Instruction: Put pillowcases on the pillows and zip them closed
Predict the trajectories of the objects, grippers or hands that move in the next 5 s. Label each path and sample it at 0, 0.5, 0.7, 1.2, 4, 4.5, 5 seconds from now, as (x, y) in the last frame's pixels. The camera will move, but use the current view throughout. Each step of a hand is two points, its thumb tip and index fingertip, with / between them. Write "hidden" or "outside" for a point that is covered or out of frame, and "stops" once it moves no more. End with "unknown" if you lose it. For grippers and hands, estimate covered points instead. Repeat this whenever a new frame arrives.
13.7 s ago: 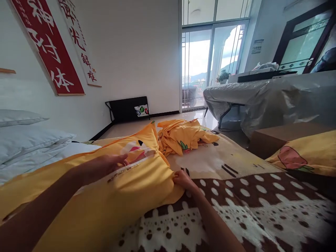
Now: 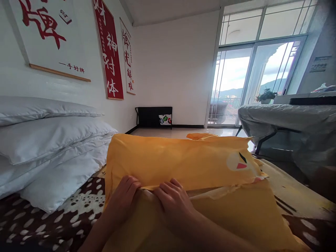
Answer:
yellow cartoon pillowcase: (186, 189) (188, 191) (188, 192) (188, 192) (171, 171) (177, 170) (171, 167)
left hand: (137, 189)/(142, 188) (140, 198)/(143, 190) (137, 201)/(144, 190) (137, 196)/(141, 192) unknown
right hand: (158, 194)/(158, 202) (147, 193)/(150, 203) (147, 194)/(146, 200) (166, 194)/(165, 203) (205, 179)/(203, 185) (207, 184)/(207, 192) (208, 181)/(206, 182)

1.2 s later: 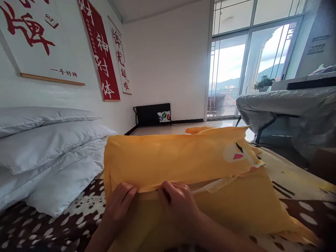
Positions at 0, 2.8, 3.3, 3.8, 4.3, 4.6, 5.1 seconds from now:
yellow cartoon pillowcase: (184, 185) (167, 167) (173, 165) (167, 163) (164, 165) (164, 165) (162, 164)
right hand: (162, 189)/(162, 198) (201, 171)/(200, 177) (203, 176)/(203, 184) (204, 173)/(202, 174) (211, 165)/(208, 167) (218, 165)/(217, 170) (229, 166)/(224, 168)

